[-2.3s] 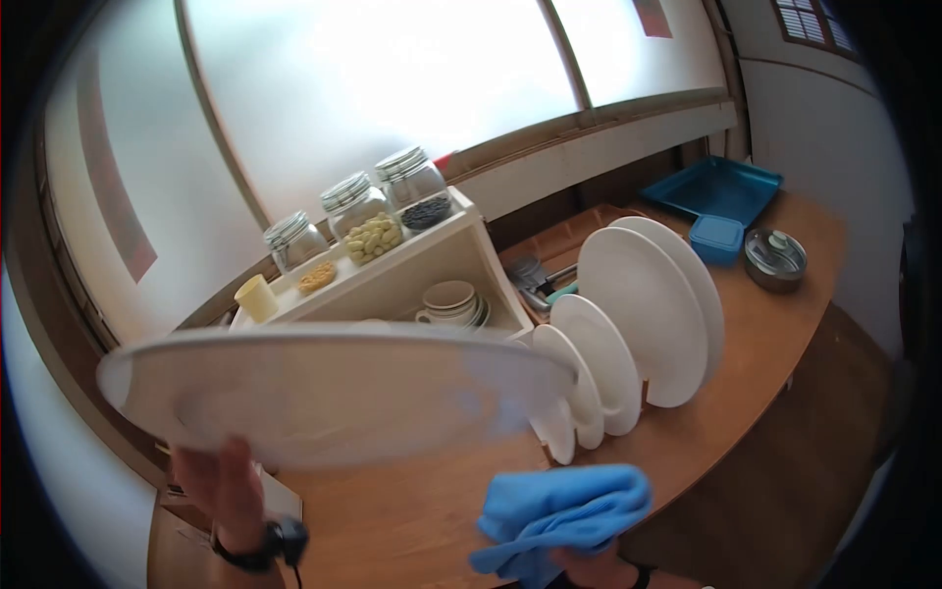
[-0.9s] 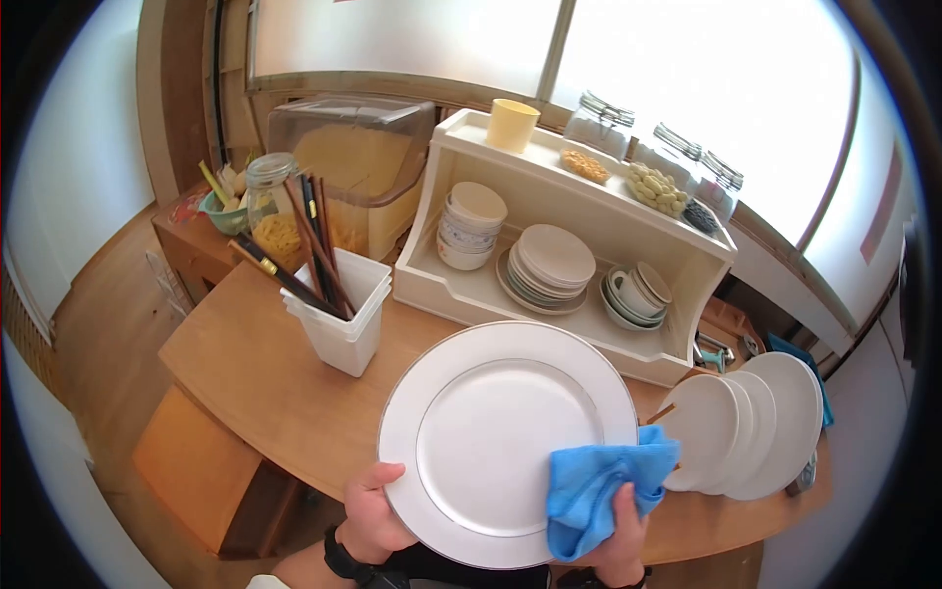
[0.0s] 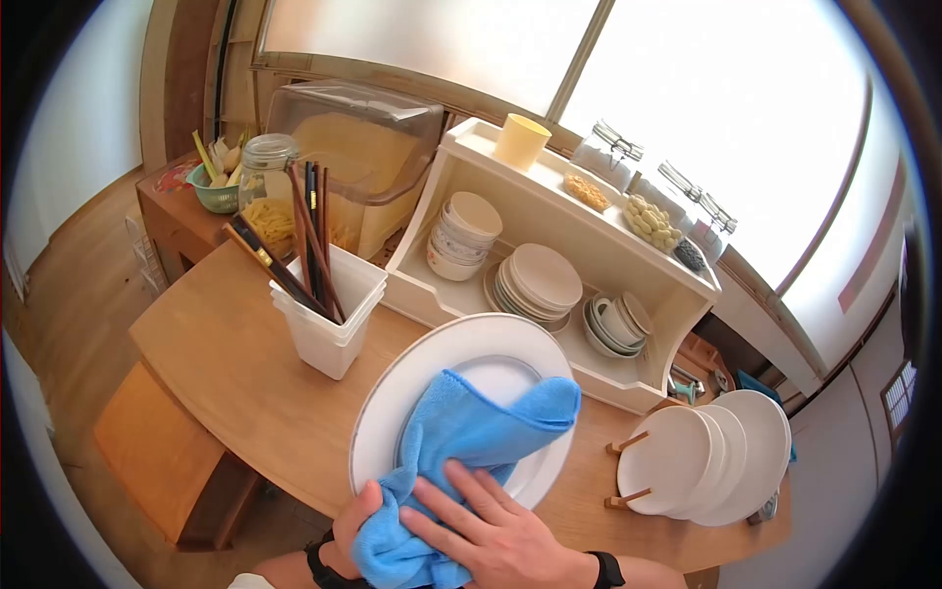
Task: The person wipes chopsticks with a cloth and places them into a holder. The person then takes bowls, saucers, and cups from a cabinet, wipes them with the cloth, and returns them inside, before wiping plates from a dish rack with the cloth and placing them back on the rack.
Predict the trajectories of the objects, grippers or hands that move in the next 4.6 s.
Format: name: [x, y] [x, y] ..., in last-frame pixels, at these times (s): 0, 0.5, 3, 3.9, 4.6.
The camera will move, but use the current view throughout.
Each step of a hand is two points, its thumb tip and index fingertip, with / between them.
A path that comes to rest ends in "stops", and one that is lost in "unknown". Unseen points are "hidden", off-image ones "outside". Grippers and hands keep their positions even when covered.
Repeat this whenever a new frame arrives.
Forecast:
blue cloth: [453, 464] [471, 460] [582, 500] [567, 546] [597, 541]
white plate with silver rim: [461, 430] [477, 437] [463, 426] [495, 463] [486, 444]
left hand: [370, 487]/[425, 466] [372, 483]/[421, 460] [390, 541]/[413, 509] [359, 540]/[419, 475] [360, 489]/[389, 441]
right hand: [457, 548]/[417, 505] [468, 544]/[431, 497] [569, 500]/[561, 477] [547, 544]/[536, 516] [557, 544]/[528, 517]

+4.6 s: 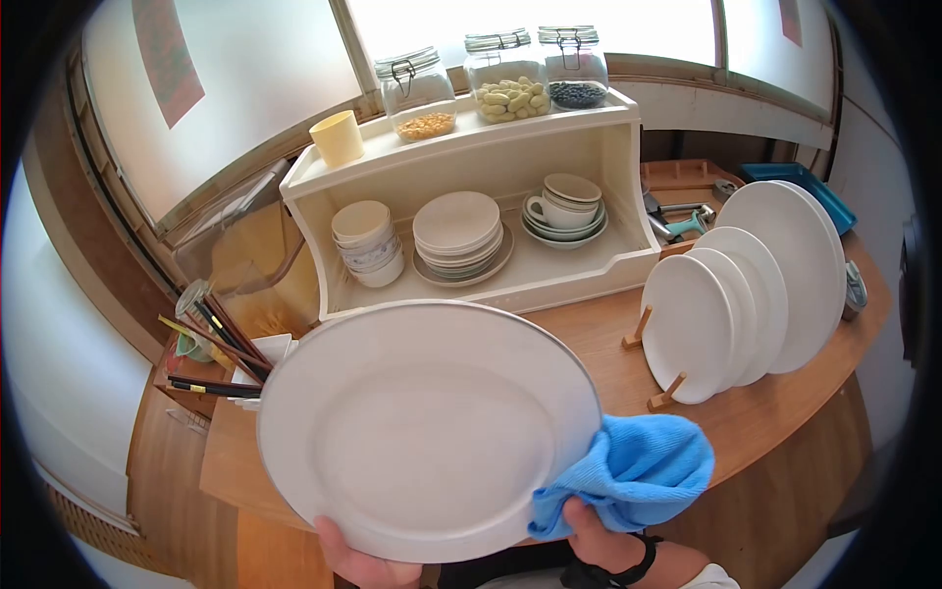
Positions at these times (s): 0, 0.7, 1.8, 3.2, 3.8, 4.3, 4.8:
blue cloth: [633, 471] [572, 459] [631, 502] [605, 516] [647, 479] [679, 468] [601, 495]
white plate with silver rim: [430, 431] [415, 422] [483, 434] [483, 403] [480, 427] [502, 461] [477, 419]
left hand: [316, 517]/[348, 467] [309, 510]/[340, 454] [323, 499]/[344, 442] [332, 496]/[370, 436] [348, 508]/[380, 455] [382, 511]/[394, 461] [373, 527]/[410, 474]
right hand: [575, 497]/[544, 474] [586, 463]/[576, 392] [613, 503]/[612, 443] [579, 523]/[581, 476] [614, 507]/[612, 448] [635, 502]/[640, 424] [584, 508]/[570, 468]

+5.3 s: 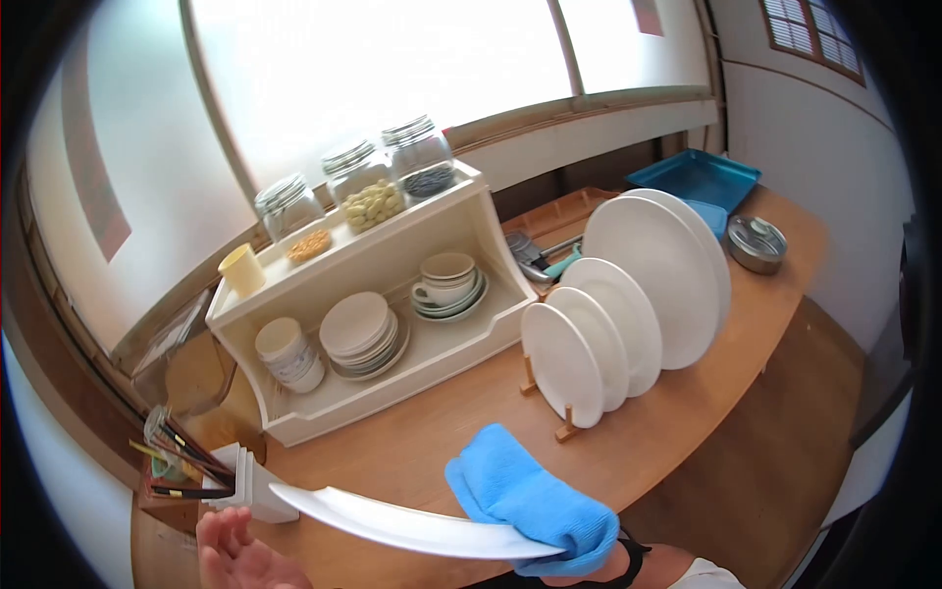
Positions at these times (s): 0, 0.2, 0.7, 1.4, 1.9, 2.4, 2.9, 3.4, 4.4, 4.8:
blue cloth: [530, 498] [557, 504] [650, 475] [649, 471] [638, 461] [628, 460] [602, 466] [616, 456] [613, 461] [608, 461]
white plate with silver rim: [415, 526] [441, 538] [564, 504] [743, 256] [719, 239] [706, 263] [684, 294] [687, 287] [684, 302] [684, 302]
left hand: outside/[204, 533] outside/[347, 572] [533, 530]/[582, 511] [688, 148]/[691, 101] [651, 174]/[672, 148] [643, 207]/[671, 199] [632, 252]/[659, 243] [652, 253]/[664, 243] [647, 209]/[662, 192] [687, 234]/[695, 237]
right hand: [495, 542]/[499, 511] [529, 550]/[536, 505] [648, 526]/[637, 496] [635, 521]/[652, 489] [643, 523]/[651, 488] [639, 527]/[644, 498] [622, 542]/[613, 509] [638, 517]/[629, 493] [630, 513]/[622, 493] [626, 512]/[617, 492]

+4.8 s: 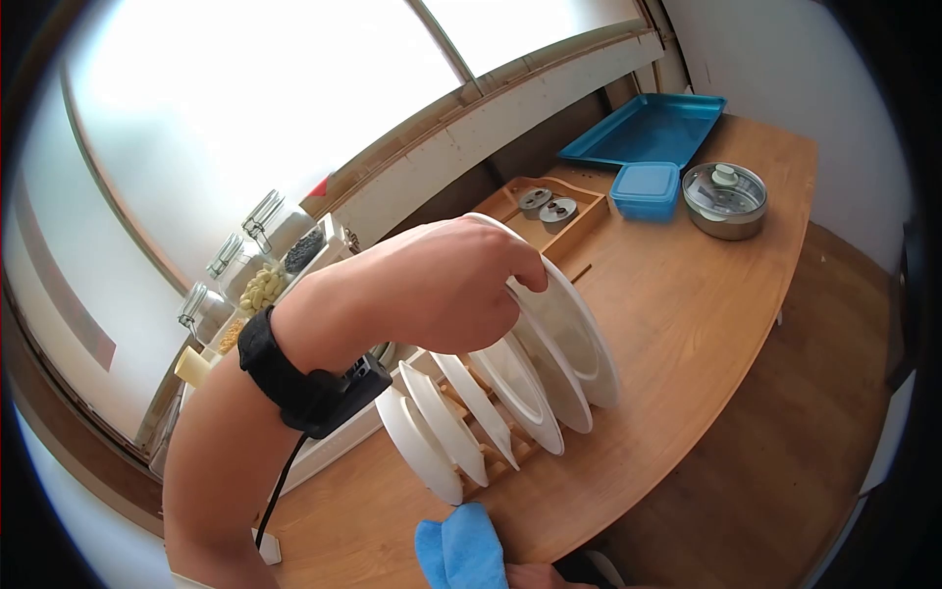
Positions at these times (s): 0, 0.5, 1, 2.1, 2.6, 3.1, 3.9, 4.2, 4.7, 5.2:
blue cloth: [461, 549] [461, 558] [463, 563] [459, 581] [378, 553] [288, 569] [234, 543] [266, 581] [249, 522] [370, 558]
large plain white plate: [548, 356] [548, 356] [568, 384] [140, 258] [302, 567] [264, 562] [254, 562] [246, 556] [237, 575] [270, 562]
left hand: [494, 290]/[533, 278] [509, 336]/[541, 324] [517, 327]/[539, 332] [94, 340]/[88, 325] outside/[303, 571] outside/[279, 574] outside/[279, 578] outside/[279, 580] outside/[274, 588] outside/[275, 584]
right hand: outside/[466, 582] outside/[464, 583] outside outside/[441, 588] [361, 567]/[370, 534] outside outside/[230, 552] outside [264, 548]/[241, 512] [359, 574]/[355, 550]

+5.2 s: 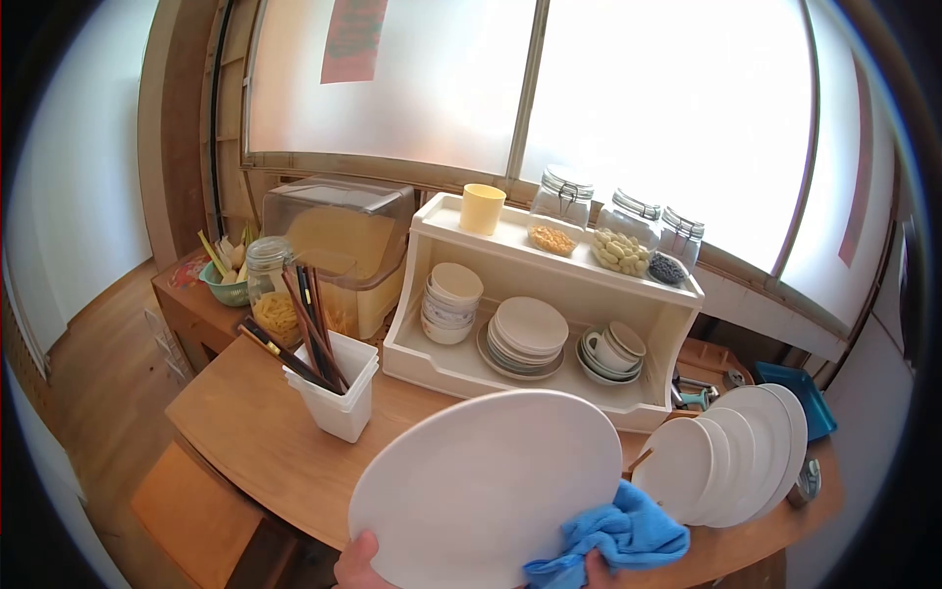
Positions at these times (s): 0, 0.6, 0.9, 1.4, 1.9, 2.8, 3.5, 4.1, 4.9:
blue cloth: [615, 537] [625, 518] [644, 527] [583, 528] [646, 525] [639, 526] [643, 539] [641, 539] [477, 584]
large plain white plate: [486, 493] [485, 473] [487, 515] [464, 466] [491, 497] [510, 495] [492, 497] [537, 472] [475, 493]
left hand: [365, 530]/[406, 500] outside/[433, 549] [352, 552]/[394, 518] [411, 575]/[411, 519] [349, 546]/[393, 509] [386, 532]/[416, 490] [354, 515]/[394, 471] [378, 502]/[437, 474] [395, 536]/[418, 501]
right hand: [570, 547]/[574, 523] [607, 526]/[597, 504] [605, 543]/[602, 531] [552, 542]/[545, 527] [577, 544]/[582, 526] [596, 532]/[588, 519] [600, 547]/[586, 535] [603, 539]/[590, 522] outside/[488, 586]

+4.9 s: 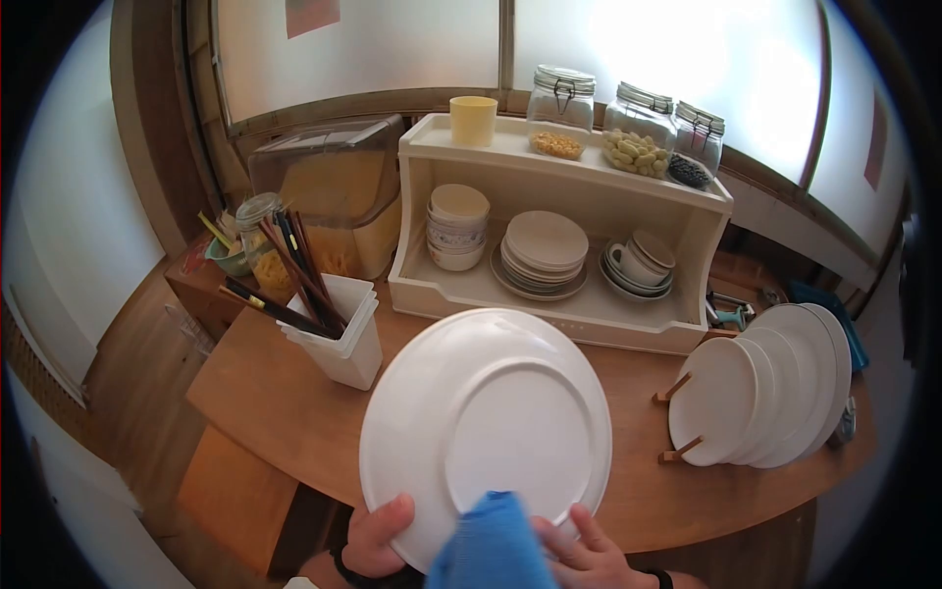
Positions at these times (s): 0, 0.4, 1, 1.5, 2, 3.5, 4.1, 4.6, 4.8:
blue cloth: [490, 549] [606, 433] [647, 512] [708, 559] [757, 577] [773, 575] [772, 563] [766, 556] [763, 555]
large plain white plate: [486, 439] [480, 468] [496, 435] [524, 502] [579, 479] [886, 361] [864, 391] [839, 406] [832, 410]
left hand: [393, 497]/[425, 452] [367, 516]/[413, 468] [393, 479]/[383, 478] [425, 433]/[505, 429] [545, 414]/[557, 391] unknown
right hand: outside/[501, 553] [576, 438]/[582, 378] [609, 517]/[599, 485] [657, 568]/[652, 538] outside [765, 578]/[761, 576] [772, 560]/[757, 570] [766, 556]/[748, 566] [761, 556]/[743, 566]

